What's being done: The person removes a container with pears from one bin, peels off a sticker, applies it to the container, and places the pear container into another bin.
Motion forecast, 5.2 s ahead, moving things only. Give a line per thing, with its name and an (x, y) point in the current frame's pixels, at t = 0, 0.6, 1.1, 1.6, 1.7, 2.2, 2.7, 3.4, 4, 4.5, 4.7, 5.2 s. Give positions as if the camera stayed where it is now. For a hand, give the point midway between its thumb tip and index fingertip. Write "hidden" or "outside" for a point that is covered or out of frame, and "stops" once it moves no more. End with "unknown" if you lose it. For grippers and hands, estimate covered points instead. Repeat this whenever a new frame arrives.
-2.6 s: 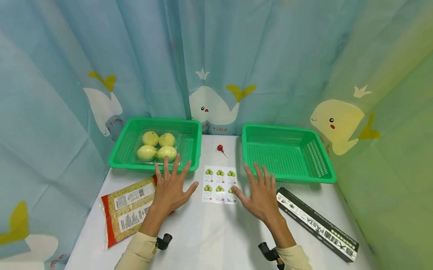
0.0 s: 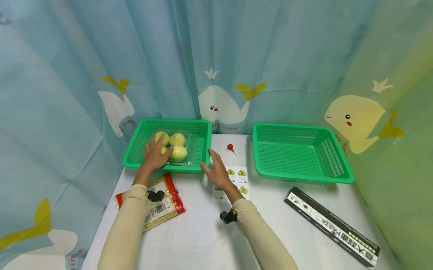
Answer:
clear plastic container of pears: (170, 146) (170, 146) (170, 146) (174, 146) (176, 145) (180, 146) (179, 145) (173, 147) (179, 164) (197, 183) (202, 187) (215, 202)
left hand: (176, 140) (163, 134) (162, 137) (165, 140) (167, 138) (171, 134) (169, 133) (153, 140) (156, 160) (175, 177) (180, 180) (197, 192)

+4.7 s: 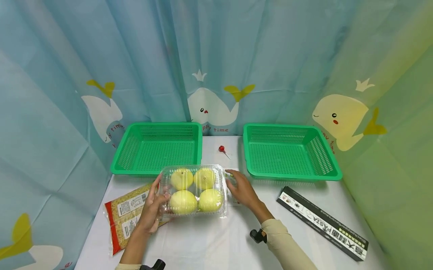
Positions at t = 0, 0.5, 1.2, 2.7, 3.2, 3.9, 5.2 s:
clear plastic container of pears: (194, 191) (208, 206) (216, 211) stops
white sticker with pear picture: hidden hidden hidden (240, 185) (234, 180) (217, 201) (219, 196)
left hand: (172, 185) (189, 196) (199, 199) (207, 193) (208, 193) (208, 191) (213, 194)
right hand: (234, 176) (244, 182) (249, 190) (251, 185) (246, 181) (228, 194) (230, 193)

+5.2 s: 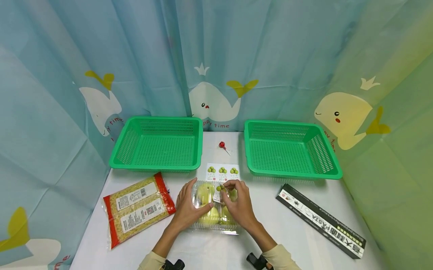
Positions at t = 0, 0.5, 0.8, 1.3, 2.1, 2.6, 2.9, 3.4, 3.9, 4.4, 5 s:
clear plastic container of pears: (215, 205) (215, 205) (215, 205) (215, 205) (215, 205) (215, 205) (216, 207) (217, 207) (228, 208) (258, 216) (283, 205)
white sticker with pear picture: (219, 193) (217, 198) (216, 200) (215, 201) (215, 202) (216, 202) (216, 202) (213, 203) (226, 204) (257, 213) (285, 202)
left hand: (213, 190) (213, 190) (213, 191) (213, 190) (212, 188) (209, 185) (205, 184) (204, 184) (214, 176) (239, 162) (257, 159)
right hand: (230, 190) (224, 196) (224, 194) (229, 186) (228, 187) (240, 186) (245, 192) (247, 190) (262, 190) (294, 196) (323, 185)

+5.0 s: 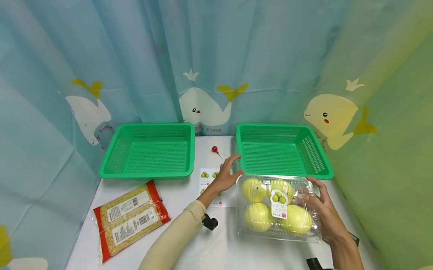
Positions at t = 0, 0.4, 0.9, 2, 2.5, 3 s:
clear plastic container of pears: (277, 207) (286, 171) (281, 149) (269, 153) stops
white sticker with pear picture: (279, 204) (290, 165) (279, 140) (271, 145) (275, 145) (277, 147)
right hand: (315, 186) (326, 156) (315, 130) (302, 139) (305, 139) (303, 143)

